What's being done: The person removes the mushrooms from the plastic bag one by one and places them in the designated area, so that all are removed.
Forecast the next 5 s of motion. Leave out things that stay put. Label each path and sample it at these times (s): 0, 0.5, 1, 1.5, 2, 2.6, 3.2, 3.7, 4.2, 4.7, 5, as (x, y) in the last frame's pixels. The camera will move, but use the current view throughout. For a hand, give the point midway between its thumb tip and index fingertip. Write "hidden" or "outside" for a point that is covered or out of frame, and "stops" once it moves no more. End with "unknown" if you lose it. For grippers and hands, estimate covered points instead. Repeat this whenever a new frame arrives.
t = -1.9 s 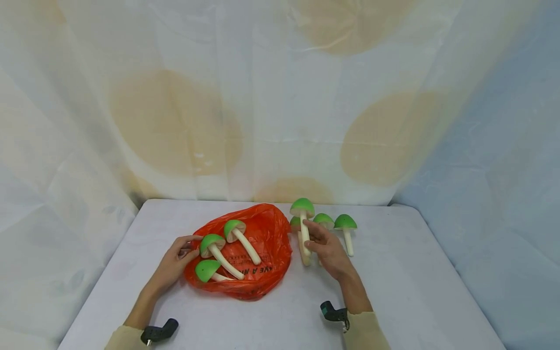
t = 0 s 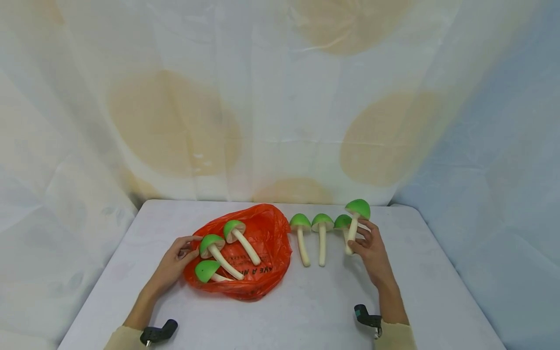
green-capped mushroom: (354, 223) (359, 223) (366, 224) (372, 228) (373, 232) (368, 232) stops
right hand: (354, 229) (360, 230) (367, 231) (374, 234) (376, 237) (371, 237) stops

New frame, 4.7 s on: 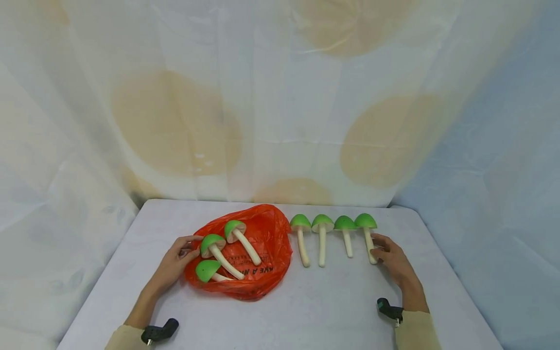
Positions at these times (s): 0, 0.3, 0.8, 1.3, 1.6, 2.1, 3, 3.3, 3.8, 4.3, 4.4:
right hand: (371, 241) (372, 242) (372, 242) (372, 240) (378, 233) (360, 223) (321, 222) (310, 223) (294, 223) (277, 230) (273, 231)

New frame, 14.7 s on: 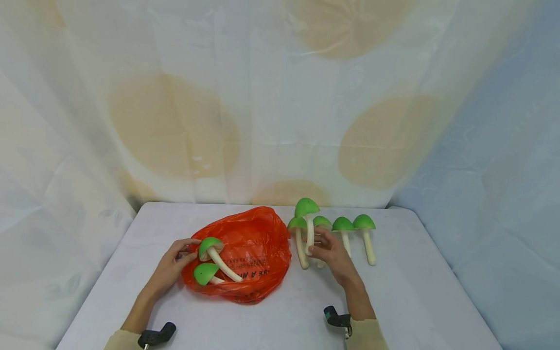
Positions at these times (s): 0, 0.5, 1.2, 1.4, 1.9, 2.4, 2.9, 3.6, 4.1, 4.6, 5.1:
green-capped mushroom: (310, 223) (318, 223) (324, 222) (326, 222) (337, 224) (348, 225) (359, 228) (379, 233) (388, 231) (395, 226) (393, 230)
right hand: (309, 238) (317, 239) (323, 237) (326, 238) (337, 239) (346, 240) (359, 243) (378, 248) (389, 245) (395, 241) (395, 244)

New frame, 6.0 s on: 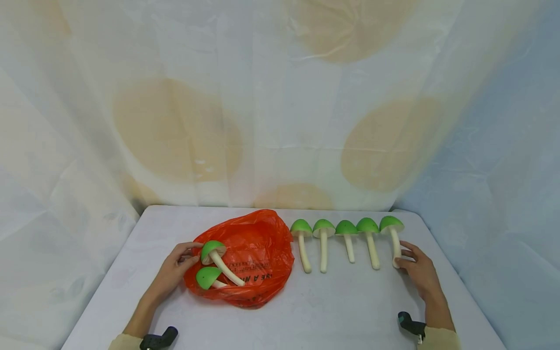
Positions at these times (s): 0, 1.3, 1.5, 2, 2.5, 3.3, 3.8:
right hand: (399, 250) (398, 251) (398, 251) (399, 245) (387, 236) (323, 237) (286, 248)

